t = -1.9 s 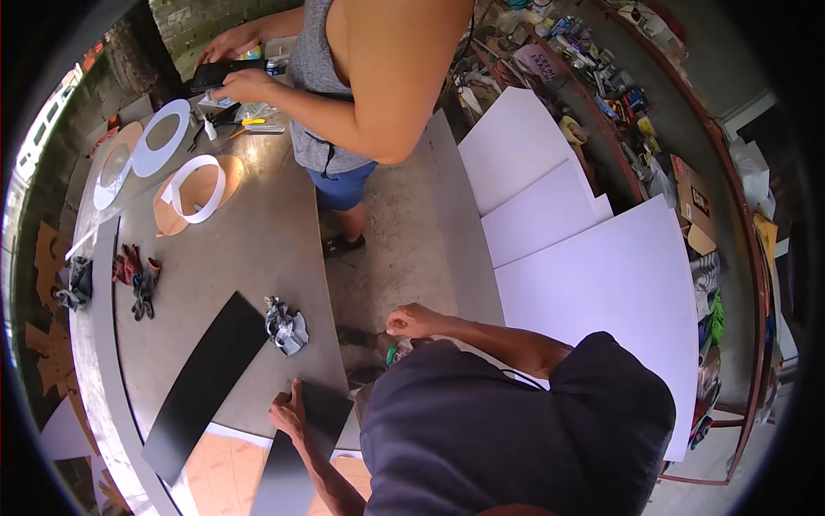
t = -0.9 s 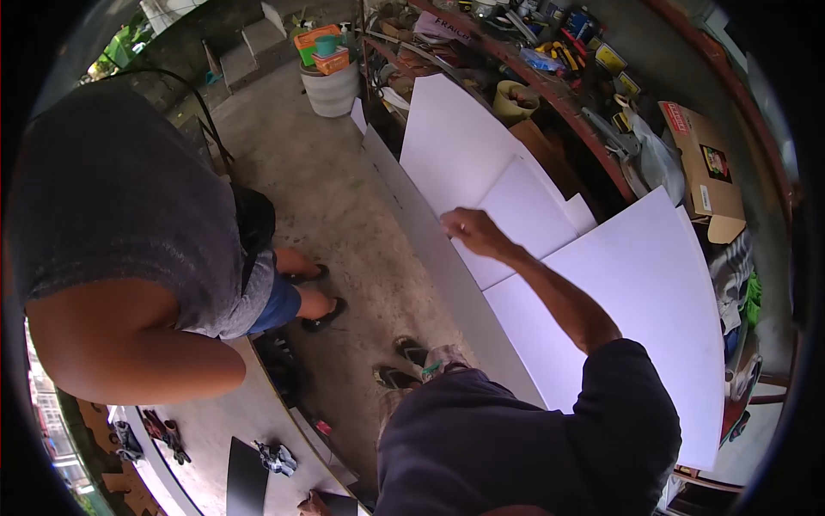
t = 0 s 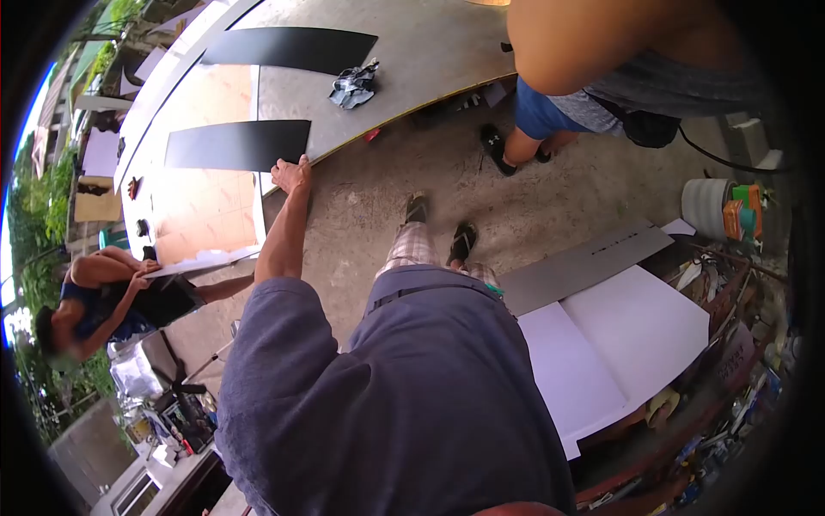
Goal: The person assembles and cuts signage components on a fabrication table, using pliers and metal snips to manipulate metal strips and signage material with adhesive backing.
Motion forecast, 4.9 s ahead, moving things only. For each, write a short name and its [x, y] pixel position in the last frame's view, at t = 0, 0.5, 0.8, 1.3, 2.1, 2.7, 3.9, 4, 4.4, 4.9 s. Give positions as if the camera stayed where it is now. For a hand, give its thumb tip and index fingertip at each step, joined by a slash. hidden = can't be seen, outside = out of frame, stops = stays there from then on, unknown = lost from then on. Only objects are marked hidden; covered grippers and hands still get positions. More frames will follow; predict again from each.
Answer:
black metal strip: [241, 144] [234, 146] [231, 145] [211, 141] [219, 151] [219, 146] [196, 124] stops
yellow-handled pliers: [661, 411] [605, 320] [419, 198] [322, 123] [274, 121] [274, 119] [267, 106] stops
left hand: [304, 156]/[280, 160] [294, 158]/[271, 180] [286, 162]/[294, 173] [252, 154]/[257, 152] [259, 169]/[263, 161] [260, 165]/[265, 158] [246, 129]/[240, 115] [247, 125]/[238, 116] stops
right hand: [711, 447]/[715, 455] [603, 321]/[601, 317] [418, 211]/[428, 211] [324, 139]/[331, 132] [295, 135]/[286, 117] [296, 132]/[284, 115] [286, 108]/[282, 100] [286, 107]/[282, 99] [286, 108]/[282, 100] [287, 116]/[287, 108]

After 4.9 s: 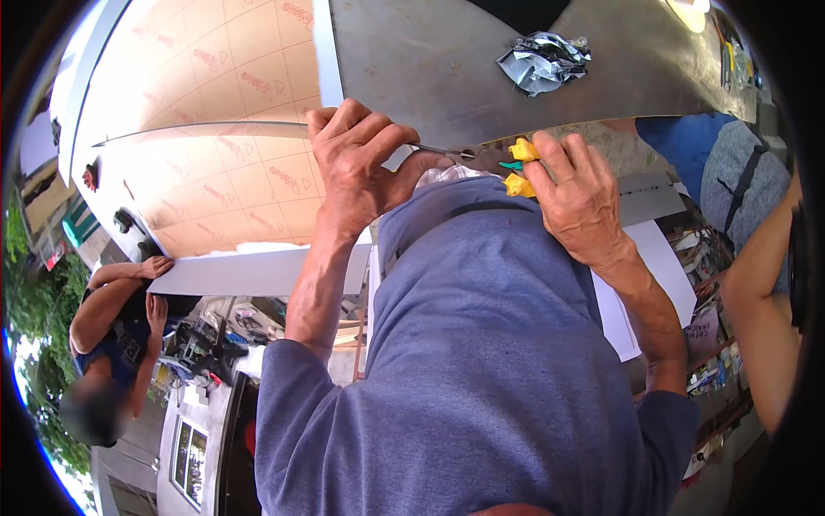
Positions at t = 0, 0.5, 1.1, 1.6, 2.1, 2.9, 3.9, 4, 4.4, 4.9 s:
black metal strip: [258, 128] [260, 111] [262, 118] [257, 121] [257, 117] [258, 118] [270, 120] [264, 119] [252, 119] [245, 153]
yellow-handled pliers: [508, 163] [511, 155] [515, 155] [508, 152] [507, 153] [509, 152] [552, 128] [555, 121] [555, 151] [503, 166]
left hand: [444, 162]/[412, 144] [447, 144]/[414, 128] [444, 151]/[415, 125] [442, 153]/[416, 127] [443, 153]/[417, 127] [445, 145]/[416, 129] [451, 127]/[416, 115] [456, 126]/[414, 110] [447, 115]/[418, 105] [429, 158]/[404, 143]
right hand: [533, 177]/[542, 170] [535, 171]/[539, 159] [538, 168]/[537, 148] [532, 167]/[531, 149] [532, 168]/[529, 150] [531, 167]/[533, 150] [539, 146]/[550, 121] [543, 138]/[556, 117] [553, 182]/[567, 154] [525, 191]/[527, 172]

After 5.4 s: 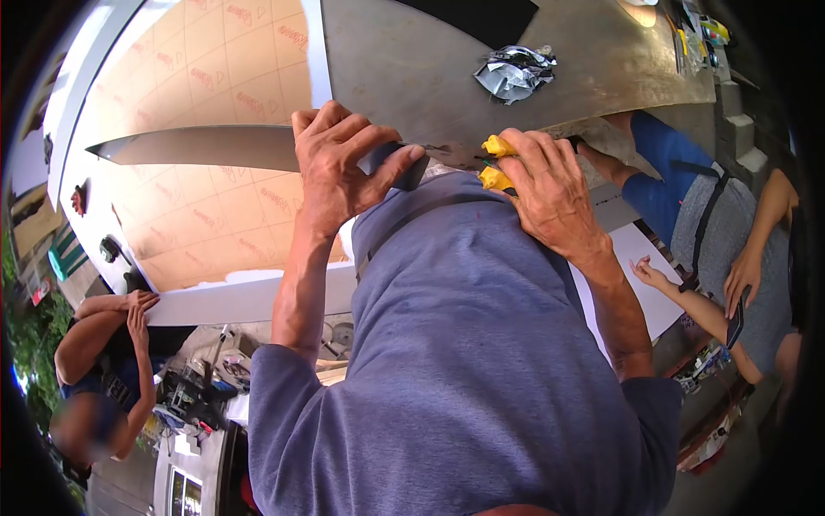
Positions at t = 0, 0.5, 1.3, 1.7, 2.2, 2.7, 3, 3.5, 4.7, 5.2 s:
black metal strip: [247, 146] [245, 145] [246, 146] [245, 146] [244, 145] [249, 140] [247, 138] [204, 135] [232, 122] [262, 102]
yellow-handled pliers: [483, 160] [480, 159] [484, 153] [484, 155] [482, 152] [482, 146] [522, 124] [513, 143] [554, 93] [559, 65]
left hand: [420, 154]/[396, 138] [415, 154]/[391, 141] [413, 153]/[389, 142] [418, 154]/[387, 143] [418, 153]/[387, 141] [407, 141]/[390, 130] [401, 139]/[385, 119] [369, 126]/[335, 99] [383, 66]/[362, 66] [393, 83]/[368, 52]
right hand: [508, 176]/[510, 165] [505, 177]/[511, 164] [511, 168]/[507, 150] [504, 176]/[504, 154] [497, 181]/[508, 154] [499, 176]/[506, 149] [518, 151]/[528, 121] [509, 174]/[510, 140] [546, 108]/[552, 92] [553, 71]/[565, 53]

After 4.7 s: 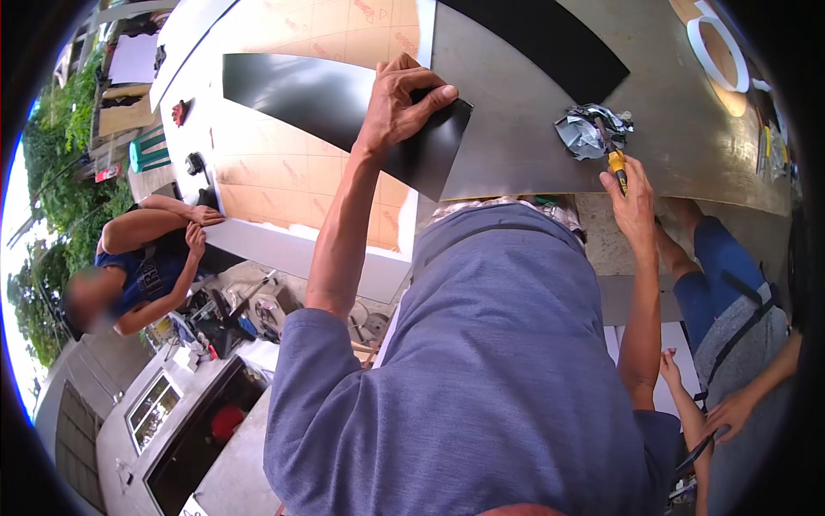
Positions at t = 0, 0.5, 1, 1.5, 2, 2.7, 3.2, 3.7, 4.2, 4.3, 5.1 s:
black metal strip: [338, 102] [370, 92] [369, 90] [353, 79] [352, 83] [351, 64] stops
black metal strip: [548, 36] [548, 36] [548, 36] outside outside stops
yellow-handled pliers: [615, 159] [632, 135] [632, 147] stops
long gray and black metal channel: [290, 253] [290, 253] [290, 253] [290, 253] [290, 253] [327, 261] [341, 254] [347, 256] [343, 257] [332, 257] [299, 259]
acrylic sheet with tan backing paper: [297, 142] [297, 142] [297, 142] [297, 142] [297, 142] [297, 142] [297, 142] [297, 142] [297, 142] [297, 142] [316, 132]
left hand: [461, 97]/[447, 92] [480, 112]/[464, 79] [482, 122]/[463, 83] [481, 121]/[459, 80] [454, 141]/[439, 128] [404, 278]/[406, 267] [408, 268]/[401, 259] [414, 270]/[402, 257] [418, 266]/[404, 255] [421, 267]/[407, 253] [416, 278]/[413, 265]
right hand: [605, 172]/[617, 159] [625, 139]/[640, 123] [482, 98]/[488, 84] [576, 62]/[569, 56] [494, 78]/[485, 61] [464, 177]/[463, 170] [423, 263]/[410, 250] [410, 276]/[398, 264] [407, 279]/[395, 270] [407, 276]/[396, 269] [414, 211]/[419, 219]

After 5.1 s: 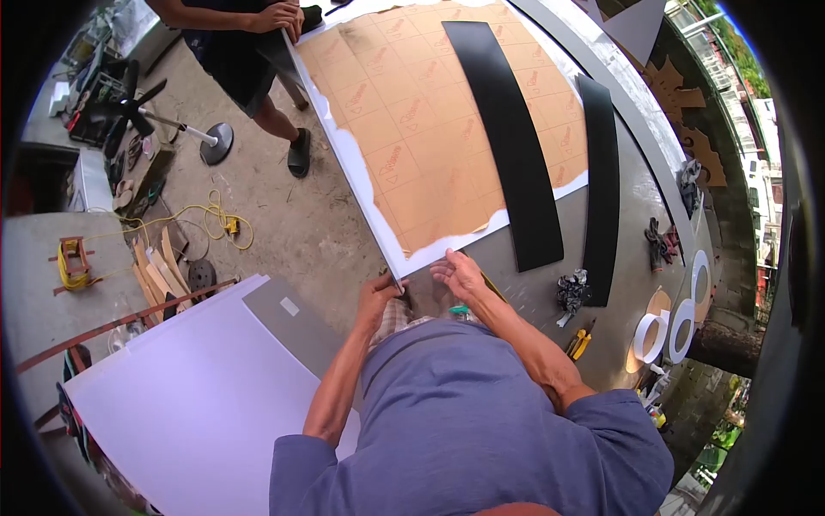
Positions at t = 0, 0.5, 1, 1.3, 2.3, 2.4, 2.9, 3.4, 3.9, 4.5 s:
long gray and black metal channel: [343, 161] [381, 165] [421, 167] [432, 178] [432, 184] [430, 184] [417, 173] [403, 155] [378, 132] [359, 119]
acrylic sheet with tan backing paper: [445, 123] [460, 130] [480, 101] stops
left hand: [401, 291]/[404, 279] [465, 299]/[466, 285] [500, 272]/[492, 262] [445, 213]/[426, 206] [430, 143]/[392, 162] [430, 143]/[391, 162] [428, 142]/[395, 157] [428, 139]/[404, 148] [338, 88]/[336, 97] [341, 72]/[331, 90]
right hand: [449, 248]/[441, 256] [502, 248]/[496, 258] [526, 229]/[525, 241] [543, 221]/[528, 227] [516, 259]/[508, 242] [515, 260]/[506, 243] [514, 273]/[506, 247] [475, 211]/[467, 182] [454, 188]/[444, 174] [434, 143]/[438, 156]

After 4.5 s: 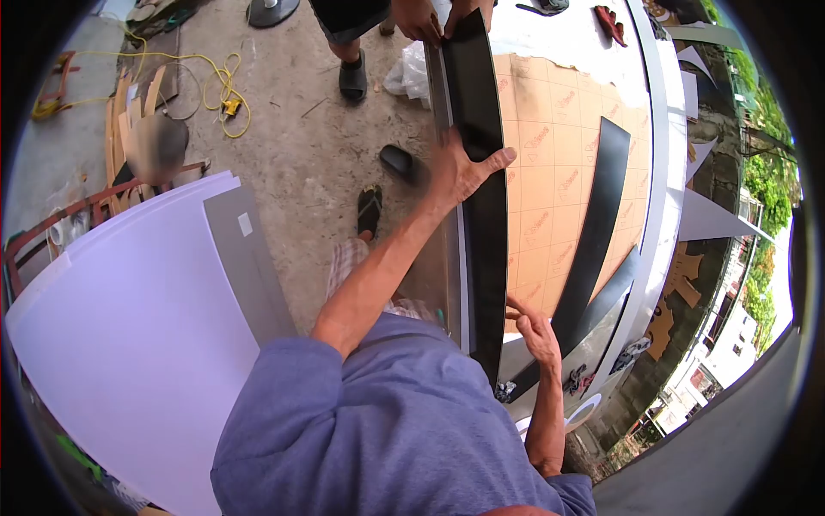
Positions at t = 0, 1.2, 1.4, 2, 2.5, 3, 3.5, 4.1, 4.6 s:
long gray and black metal channel: [474, 200] [478, 169] [479, 172] [476, 179] [489, 217] [479, 201] [474, 188] [477, 188] [477, 206]
left hand: [513, 156]/[472, 130] [510, 152]/[466, 97] [510, 146]/[471, 97] [504, 147]/[474, 99] [524, 152]/[491, 126] [514, 148]/[486, 127] [504, 148]/[474, 115] [508, 146]/[483, 121] [501, 141]/[476, 121]
right hand: [519, 316]/[505, 297] [483, 71]/[459, 76] [483, 70]/[458, 76] [487, 63]/[454, 72] [509, 78]/[469, 85] [485, 154]/[471, 169] [479, 153]/[468, 164] [528, 137]/[517, 124] [593, 109]/[562, 99]

